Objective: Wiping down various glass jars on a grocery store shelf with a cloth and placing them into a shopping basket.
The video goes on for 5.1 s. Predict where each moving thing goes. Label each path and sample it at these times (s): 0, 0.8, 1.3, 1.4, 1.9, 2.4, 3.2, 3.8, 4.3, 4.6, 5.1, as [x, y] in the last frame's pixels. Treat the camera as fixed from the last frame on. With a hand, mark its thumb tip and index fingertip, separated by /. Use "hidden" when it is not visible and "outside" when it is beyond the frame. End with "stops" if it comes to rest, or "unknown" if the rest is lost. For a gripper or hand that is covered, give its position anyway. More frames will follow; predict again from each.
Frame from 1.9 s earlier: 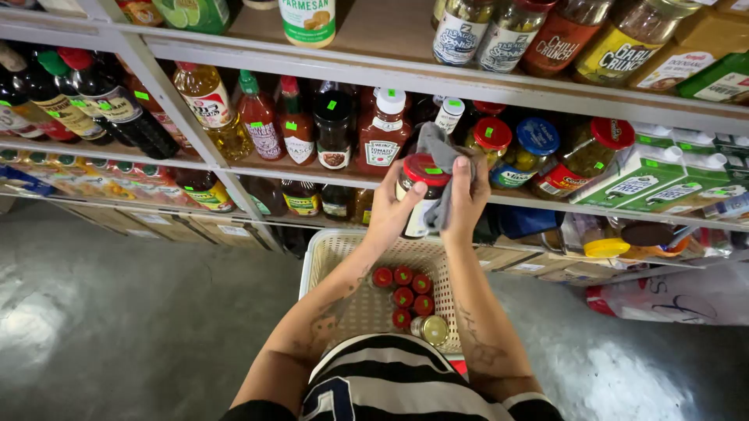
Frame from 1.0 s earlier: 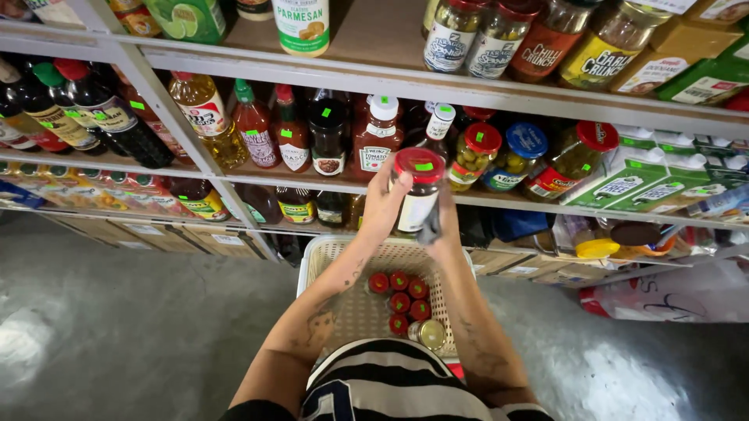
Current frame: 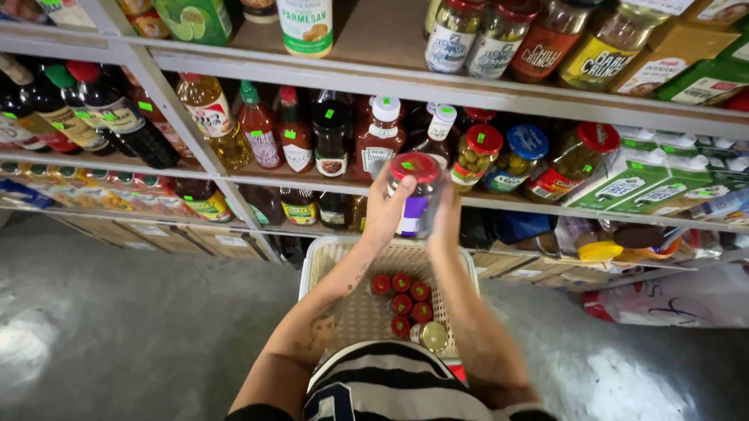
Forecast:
gray cloth: [438, 208] [435, 179] [440, 220] [442, 217] [435, 175] [441, 218] [435, 185] [437, 166] [435, 175] [443, 206] [425, 165]
red-lidded jar with purple label: [413, 193] [415, 196] [416, 191] [424, 180] [417, 195] [426, 186] [412, 190] [417, 191] [412, 164] [414, 176] [409, 95]
left hand: [412, 178]/[400, 158] [425, 192]/[418, 172] [403, 177]/[397, 156] [419, 166]/[403, 137] [420, 188]/[400, 163] [428, 186]/[406, 149] [408, 180]/[400, 158] [421, 190]/[416, 162] [415, 168]/[405, 144] [412, 185]/[401, 146] [425, 122]/[383, 67]
right hand: [446, 177]/[430, 167] [442, 179]/[460, 149] [442, 178]/[420, 167] [450, 181]/[430, 169] [445, 170]/[426, 166] [453, 185]/[433, 174] [446, 181]/[443, 152] [459, 173]/[441, 162] [442, 189]/[449, 163] [447, 170]/[424, 161] [400, 153]/[437, 96]

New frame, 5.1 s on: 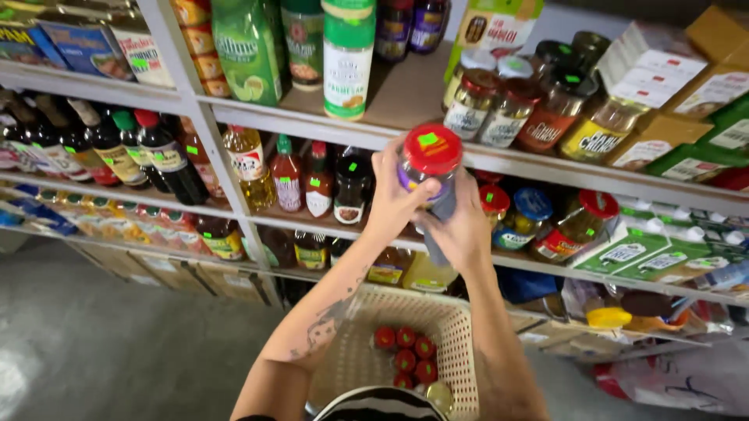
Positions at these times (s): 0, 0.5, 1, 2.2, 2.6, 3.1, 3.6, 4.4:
gray cloth: [439, 222] [426, 133] [414, 109] [412, 109] [412, 111] [417, 112] [411, 219] [405, 339]
red-lidded jar with purple label: [427, 161] [428, 59] [427, 49] [435, 35] [439, 30] [440, 40] [440, 52] hidden
left hand: [441, 185]/[406, 137] [430, 84]/[398, 49] [419, 71]/[392, 45] [397, 34]/[401, 63] [398, 21]/[399, 52] [405, 28]/[402, 49] [434, 55]/[422, 48] [402, 356]/[398, 354]
right hand: [417, 209]/[452, 163] [428, 85]/[448, 78] [418, 72]/[440, 78] [413, 66]/[446, 45] [420, 67]/[443, 40] [411, 62]/[455, 41] [433, 67]/[430, 75] [401, 339]/[412, 320]

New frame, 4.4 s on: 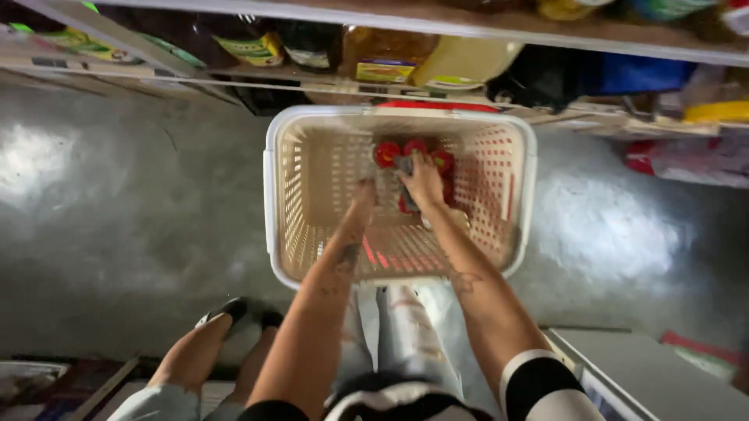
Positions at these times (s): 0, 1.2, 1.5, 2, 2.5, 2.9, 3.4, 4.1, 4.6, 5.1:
gray cloth: [405, 173] [444, 105] [505, 68] [434, 104] [390, 105] [495, 101] [492, 2] [450, 44] outside [502, 85]
red-lidded jar with purple label: [386, 154] [405, 151] [392, 124] [387, 77] [400, 71] [414, 64] [414, 43] [404, 49] [392, 72] [446, 24]
left hand: [401, 192]/[397, 187] [433, 177]/[408, 125] [369, 124]/[362, 71] [341, 46]/[358, 8] [448, 143]/[415, 37] [441, 73]/outside [424, 32]/outside [428, 7]/outside [396, 15]/outside [447, 32]/outside
right hand: [400, 172]/[414, 149] [481, 71]/[467, 60] [596, 36]/[549, 10] [465, 94]/[424, 67] [517, 13]/outside [580, 46]/outside [478, 46]/outside [528, 10]/outside [422, 50]/outside [550, 50]/outside

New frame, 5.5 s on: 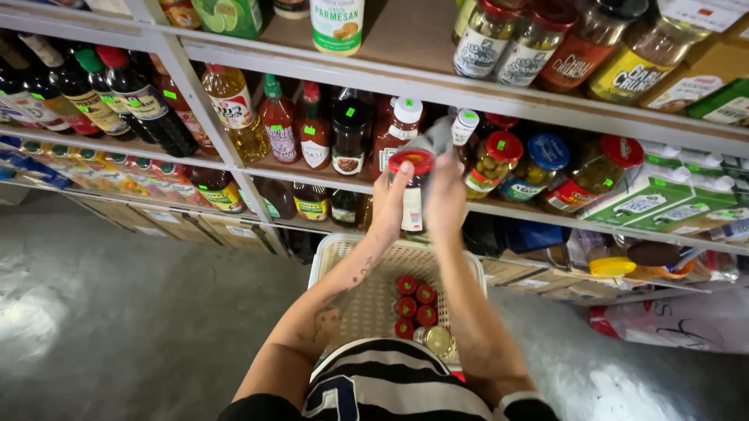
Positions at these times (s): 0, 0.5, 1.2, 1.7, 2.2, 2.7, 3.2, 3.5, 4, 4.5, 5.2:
gray cloth: [435, 146] [438, 206] [460, 186] [417, 174] [426, 172] [427, 205] [444, 168] [412, 192] [421, 186] [444, 186] [410, 181]
red-lidded jar with purple label: [411, 191] [421, 172] [423, 170] [413, 200] [388, 171] [404, 179] [397, 180] [405, 210] [402, 190] [416, 206] [398, 176]
left hand: [407, 165]/[413, 160] [408, 161]/[402, 130] [431, 174]/[403, 143] [427, 223]/[410, 175] [396, 165]/[390, 153] [394, 161]/[395, 150] [364, 160]/[398, 151] [394, 178]/[400, 185] [387, 157]/[398, 165] [411, 182]/[410, 168] [382, 156]/[389, 156]
right hand: [442, 155]/[427, 153] [455, 174]/[431, 158] [462, 189]/[459, 168] [413, 172]/[417, 157] [398, 196]/[403, 177] [434, 174]/[413, 166] [467, 159]/[459, 150] [401, 160]/[403, 154] [435, 168]/[432, 156] [430, 150]/[418, 146] [419, 179]/[430, 155]

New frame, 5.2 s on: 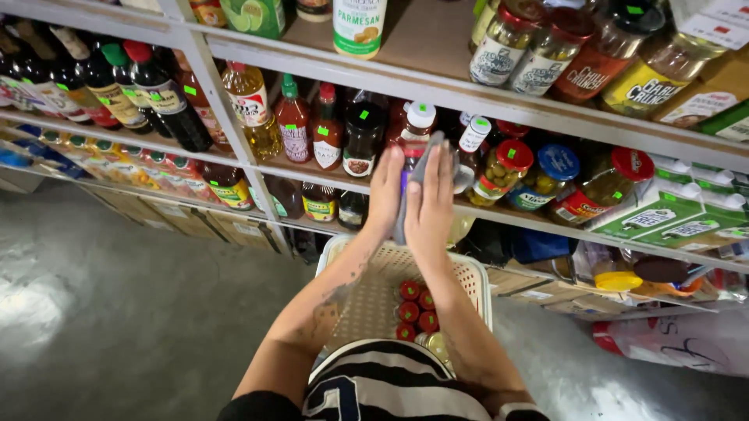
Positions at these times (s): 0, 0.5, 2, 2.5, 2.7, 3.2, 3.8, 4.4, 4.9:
gray cloth: [421, 181] [432, 220] [438, 167] [439, 210] [457, 158] [452, 211] [429, 218] [449, 199] [446, 195]
red-lidded jar with purple label: [410, 175] [426, 173] [423, 204] [425, 176] [421, 202] [439, 172] [411, 175] [426, 174] [474, 122]
left hand: [394, 155]/[401, 156] [420, 158]/[414, 141] [407, 170]/[421, 168] [432, 165]/[421, 146] [429, 177]/[421, 164] [436, 164]/[420, 145] [381, 160]/[414, 153] [421, 163]/[416, 143] [476, 146]/[465, 48]
right hand: [430, 179]/[442, 156] [457, 178]/[449, 159] [444, 158]/[442, 135] [474, 183]/[456, 169] [472, 168]/[459, 142] [472, 187]/[454, 165] [457, 195]/[439, 174] [469, 185]/[468, 168] [429, 171]/[465, 115]

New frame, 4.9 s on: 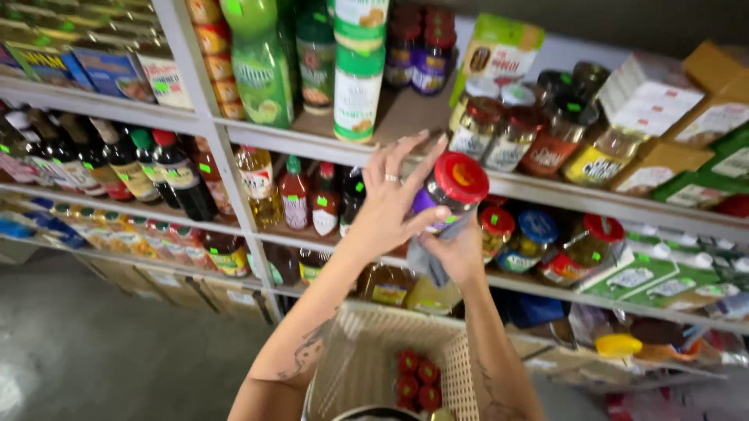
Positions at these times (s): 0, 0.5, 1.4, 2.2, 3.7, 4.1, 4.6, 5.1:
gray cloth: [433, 255] [427, 138] [416, 133] [412, 133] [417, 375] [429, 367] [414, 361] [443, 303]
red-lidded jar with purple label: [451, 193] [418, 77] [405, 73] [406, 57] hidden hidden hidden hidden
red-lidded jar with purple label: [407, 387] hidden hidden hidden hidden hidden [409, 343] [405, 271]
left hand: [453, 212]/[437, 141] [410, 107]/[391, 79] [415, 84]/[390, 89] [419, 74]/[391, 82] [412, 370]/[404, 381] [405, 403]/[404, 402] [405, 386]/[402, 346] [412, 300]/[393, 264]
right hand: [418, 234]/[445, 188] [407, 108]/[442, 82] [414, 92]/[429, 85] [405, 96]/[414, 86] [419, 384]/[417, 358] [421, 386]/[437, 362] [403, 380]/[422, 350] [462, 296]/[470, 276]

